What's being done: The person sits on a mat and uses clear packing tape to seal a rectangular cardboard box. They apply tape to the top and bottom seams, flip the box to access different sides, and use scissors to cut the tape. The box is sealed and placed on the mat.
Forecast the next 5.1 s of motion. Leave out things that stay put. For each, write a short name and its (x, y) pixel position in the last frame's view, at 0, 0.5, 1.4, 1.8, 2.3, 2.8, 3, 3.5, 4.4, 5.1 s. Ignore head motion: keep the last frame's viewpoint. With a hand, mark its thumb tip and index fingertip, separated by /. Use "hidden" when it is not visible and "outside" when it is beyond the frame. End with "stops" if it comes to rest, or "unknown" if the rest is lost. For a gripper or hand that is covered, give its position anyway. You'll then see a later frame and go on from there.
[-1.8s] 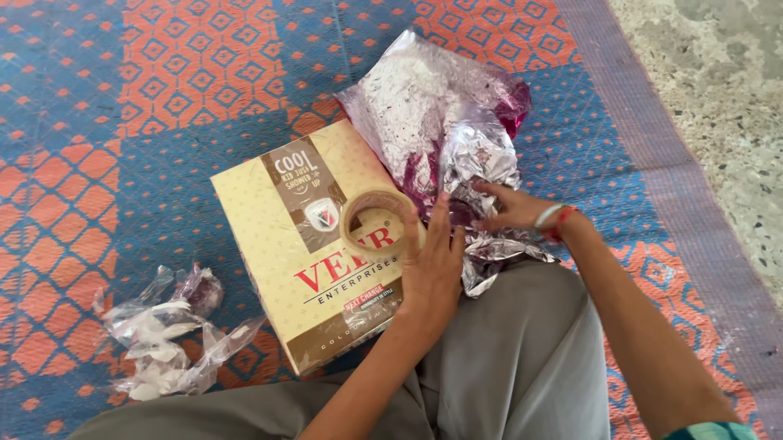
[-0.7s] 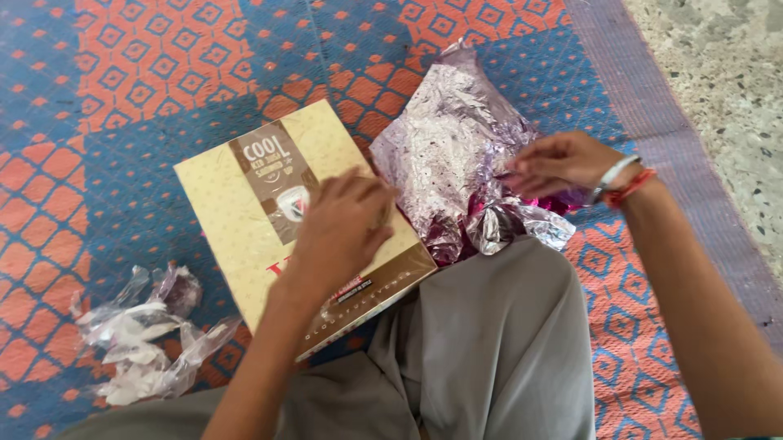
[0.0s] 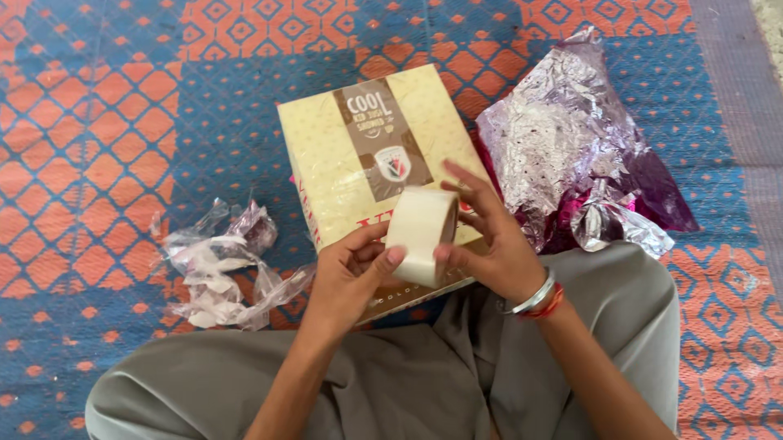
roll of clear packing tape: (422, 235) (434, 242) (434, 248) (432, 248) (432, 242) (436, 239) (446, 215) (469, 200) (477, 163) (426, 173)
left hand: (398, 251)/(402, 225) (402, 240)/(407, 213) (416, 255)/(409, 252) (424, 282)/(408, 261) (420, 270)/(411, 251) (410, 258)/(411, 244) (422, 257)/(397, 213) (447, 304)/(373, 127) (449, 233)/(381, 69) (425, 221)/(365, 103)
right hand: (437, 255)/(449, 170) (428, 292)/(460, 204) (442, 265)/(431, 256) (445, 262)/(433, 253) (432, 285)/(430, 246) (429, 278)/(427, 250) (434, 278)/(432, 258) (514, 297)/(492, 218) (510, 205)/(480, 174) (444, 231)/(434, 183)

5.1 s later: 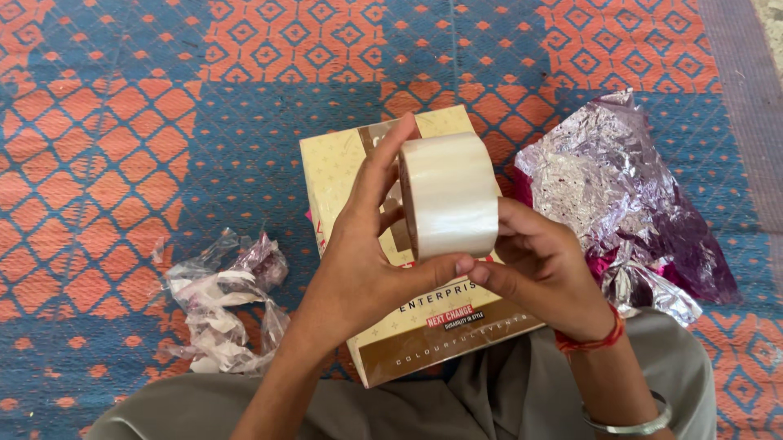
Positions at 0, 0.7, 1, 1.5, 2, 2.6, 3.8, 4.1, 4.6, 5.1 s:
roll of clear packing tape: (449, 198) (422, 244) (419, 241) (411, 256) (422, 269) (414, 276) (445, 268) (457, 264) stops
left hand: (464, 267)/(402, 125) (430, 283)/(431, 251) (418, 269)/(424, 247) (406, 262)/(361, 184) (431, 276)/(414, 274) (402, 271)/(404, 280) (437, 266)/(447, 209) (440, 259)/(460, 219) (431, 262)/(457, 226) (432, 253)/(453, 224)
right hand: (476, 271)/(466, 216) (442, 291)/(427, 273) (441, 286)/(426, 268) (459, 271)/(443, 244) (438, 275)/(414, 235) (418, 266)/(402, 242) (466, 310)/(466, 258) (460, 308)/(467, 246) (462, 313)/(471, 252) (462, 309)/(478, 239)

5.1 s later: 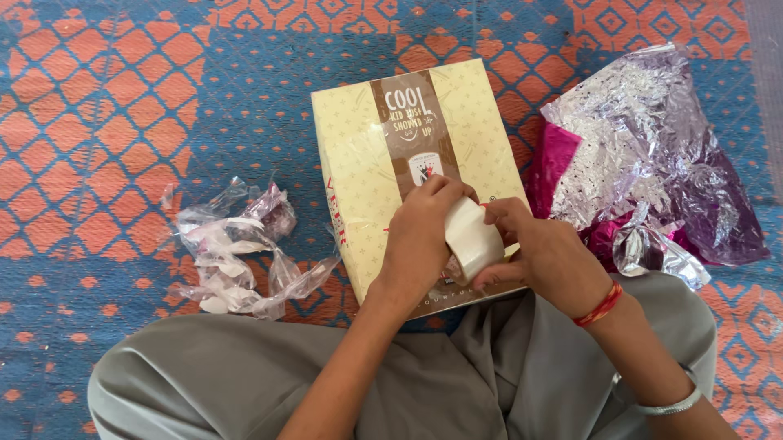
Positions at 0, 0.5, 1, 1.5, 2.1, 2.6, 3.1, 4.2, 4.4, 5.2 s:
roll of clear packing tape: (471, 238) (469, 243) (464, 240) (478, 240) (471, 244) (458, 232) (460, 251) (467, 250) (457, 242) (482, 247)
left hand: (446, 227)/(470, 197) (450, 228)/(471, 200) (447, 224)/(468, 197) (455, 223)/(474, 195) (453, 224)/(470, 198) (439, 232)/(462, 214) (445, 245)/(454, 220) (475, 239)/(472, 217) (467, 237)/(461, 226) (479, 239)/(490, 207)
right hand: (474, 283)/(494, 214) (468, 289)/(491, 229) (468, 281)/(503, 243) (484, 288)/(499, 222) (476, 284)/(508, 254) (477, 257)/(479, 243) (460, 263)/(470, 249) (466, 254)/(473, 245) (462, 260)/(475, 253) (477, 256)/(495, 249)

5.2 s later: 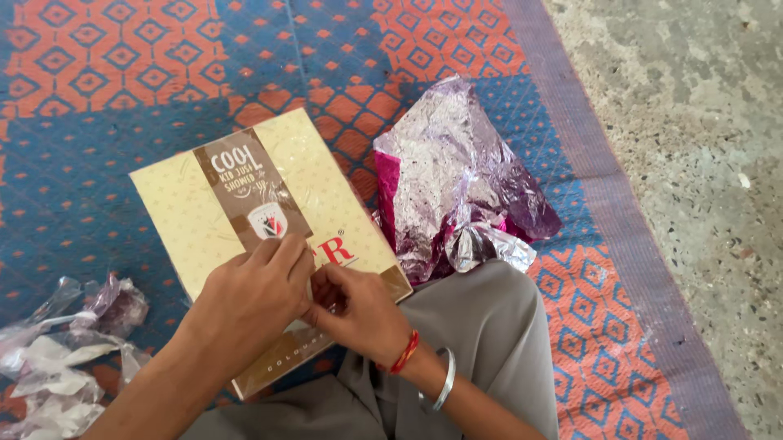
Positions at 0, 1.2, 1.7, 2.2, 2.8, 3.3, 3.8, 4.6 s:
roll of clear packing tape: (302, 297) (332, 242) (331, 248) (313, 242) (296, 214) (305, 273) (313, 257) (351, 235)
left hand: (296, 291)/(297, 257) (322, 223)/(338, 213) (305, 240)/(324, 229) (290, 221)/(287, 202) (279, 282)/(282, 273) (153, 246)/(141, 242) outside/(2, 264) (42, 282)/(70, 289)
right hand: (299, 307)/(319, 294) (330, 257)/(331, 251) (336, 237)/(339, 240) (312, 288)/(314, 255) (295, 240)/(298, 205) (316, 277)/(326, 264) (330, 237)/(323, 236) (356, 176)/(337, 192)

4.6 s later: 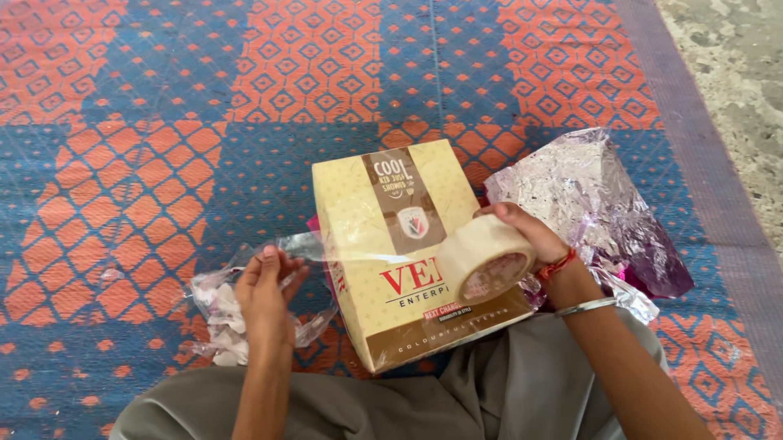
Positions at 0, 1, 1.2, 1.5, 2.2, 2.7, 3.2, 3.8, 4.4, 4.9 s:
roll of clear packing tape: (486, 260) (447, 267) (454, 269) (456, 273) (432, 269) (450, 284) (455, 296) (462, 340) (477, 334) (472, 336)
cream and brown cardboard box: (416, 251) (416, 251) (416, 251) (416, 251) (416, 251) (416, 251) (416, 251) (428, 269) (431, 290) (422, 288)
left hand: (275, 253)/(285, 262) (355, 277)/(312, 272) (359, 280)/(309, 267) (315, 190)/(316, 187) (369, 135)/(360, 143) (372, 140)/(363, 144) (385, 174)/(376, 183) (388, 118)/(375, 123) (402, 165)/(387, 178) (379, 184)/(376, 164)
right hand: (499, 209)/(476, 222) (476, 229)/(450, 238) (487, 231)/(466, 250) (488, 227)/(452, 238) (467, 253)/(438, 245) (483, 250)/(447, 263) (488, 268)/(452, 268) (489, 333)/(487, 304) (504, 359)/(515, 302) (486, 357)/(476, 308)

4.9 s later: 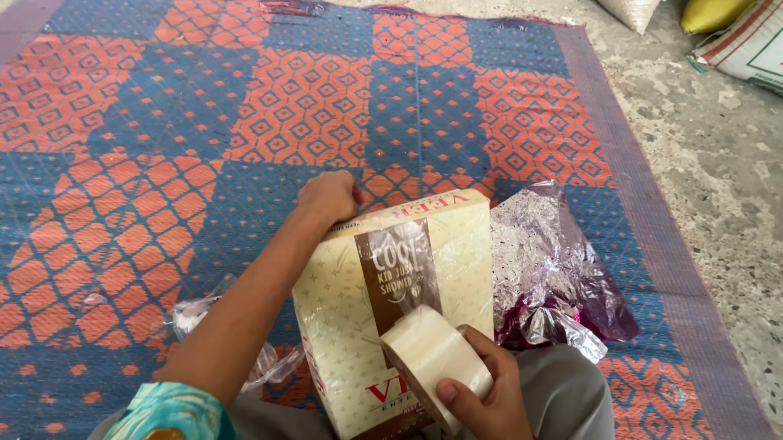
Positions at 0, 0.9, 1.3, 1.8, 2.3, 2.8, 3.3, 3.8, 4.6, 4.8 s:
roll of clear packing tape: (437, 365) (423, 341) (416, 367) (415, 364) (402, 363) (423, 321) (409, 285) (426, 326) (429, 345) (446, 333)
cream and brown cardboard box: (398, 320) (397, 311) (393, 312) (377, 310) (371, 301) (384, 266) (375, 224) (372, 222) (372, 233) (375, 237)
left hand: (362, 218)/(362, 199) (373, 257)/(368, 215) (366, 253)/(365, 210) (350, 243)/(351, 205) (338, 233)/(325, 180) (394, 341)/(391, 306) (372, 303)/(378, 263) (367, 296)/(384, 252) (344, 298)/(336, 306) (346, 282)/(319, 285)
right hand: (446, 386)/(444, 340) (423, 336)/(425, 319) (423, 341)/(417, 334) (411, 384)/(411, 370) (392, 376)/(390, 354) (413, 324)/(412, 325) (398, 283)/(402, 289) (421, 329)/(426, 324) (427, 326)/(422, 335) (447, 311)/(444, 313)

